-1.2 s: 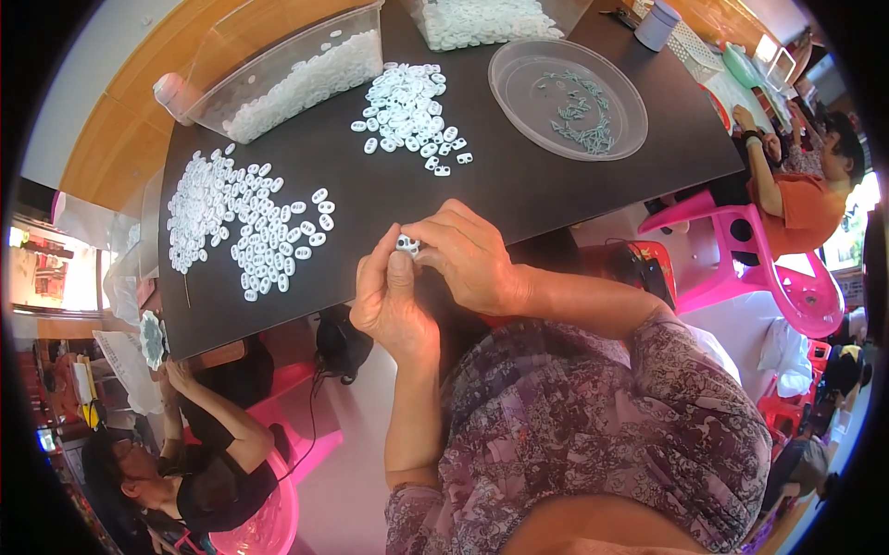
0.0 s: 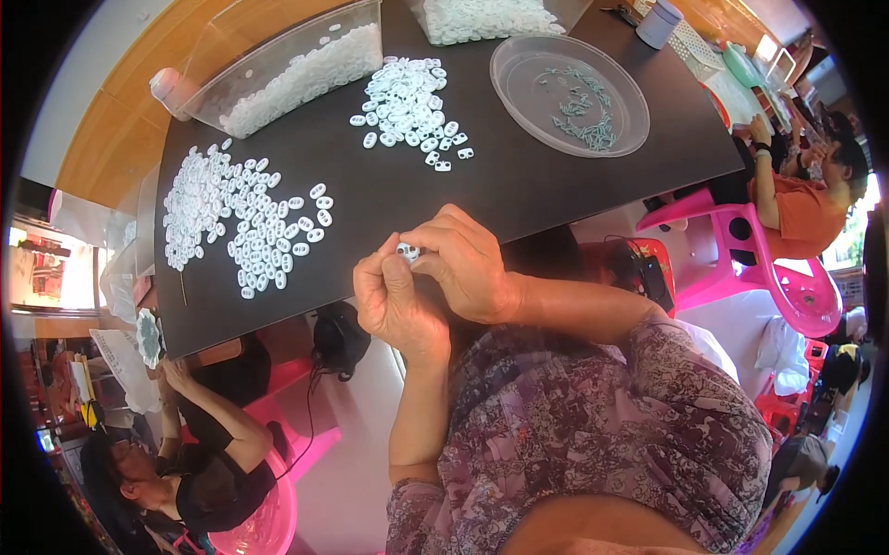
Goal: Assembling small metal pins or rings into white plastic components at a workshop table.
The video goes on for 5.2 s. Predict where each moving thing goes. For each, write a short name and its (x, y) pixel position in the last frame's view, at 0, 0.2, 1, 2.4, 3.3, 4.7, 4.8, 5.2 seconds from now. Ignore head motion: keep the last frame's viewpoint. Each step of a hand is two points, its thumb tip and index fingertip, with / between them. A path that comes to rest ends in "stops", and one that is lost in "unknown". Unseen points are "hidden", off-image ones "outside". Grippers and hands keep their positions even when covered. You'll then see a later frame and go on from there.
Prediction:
white oval plastic piece: (408, 251) (409, 252) (399, 257) outside hidden hidden hidden hidden
white oval plastic piece: (442, 166) (442, 166) (442, 166) (442, 166) hidden hidden hidden (440, 205)
right hand: (420, 258)/(412, 239) (419, 261)/(411, 240) (406, 262)/(403, 247) outside (795, 464)/(793, 468) (539, 117)/(538, 115) (531, 114)/(531, 113) (510, 115)/(506, 112)

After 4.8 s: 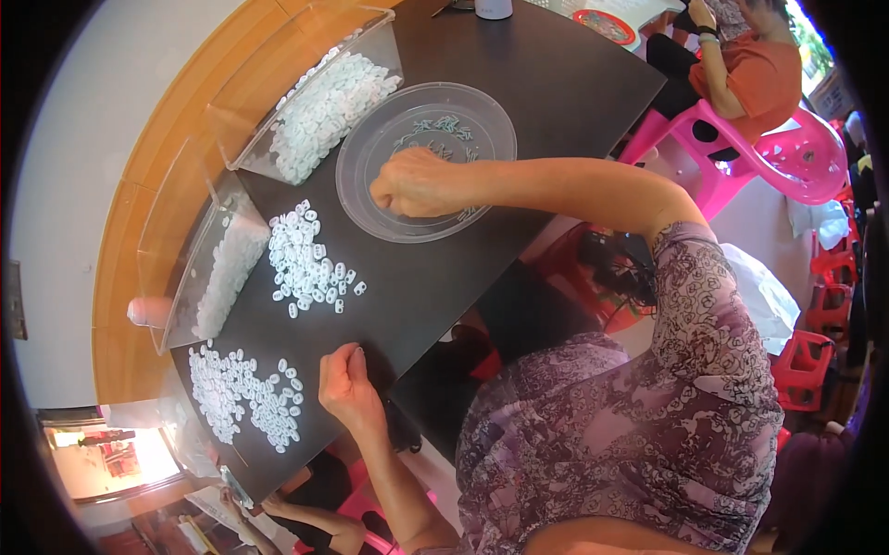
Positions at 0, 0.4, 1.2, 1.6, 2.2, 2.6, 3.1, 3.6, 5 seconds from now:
white oval plastic piece: hidden (358, 347) (337, 362) (338, 372) (336, 387) (331, 393) (332, 392) (328, 382) (322, 400)
small metal pin: hidden hidden hidden (359, 351) (357, 367) (354, 368) (352, 362) (351, 356) (345, 377)
left hand: (356, 353)/(354, 347) (357, 352)/(354, 346) (342, 351)/(346, 346) (352, 355)/(354, 351) (353, 364)/(355, 362) (348, 372)/(349, 368) (348, 371)/(349, 367) (343, 364)/(344, 357) (338, 380)/(339, 375)
right hand: (401, 204)/(400, 204) (387, 213)/(385, 209) (382, 198)/(379, 195) (369, 344)/(360, 341) (363, 363)/(360, 358) (359, 360)/(354, 358) (359, 360)/(359, 358) (342, 278)/(339, 280) (351, 363)/(346, 349)

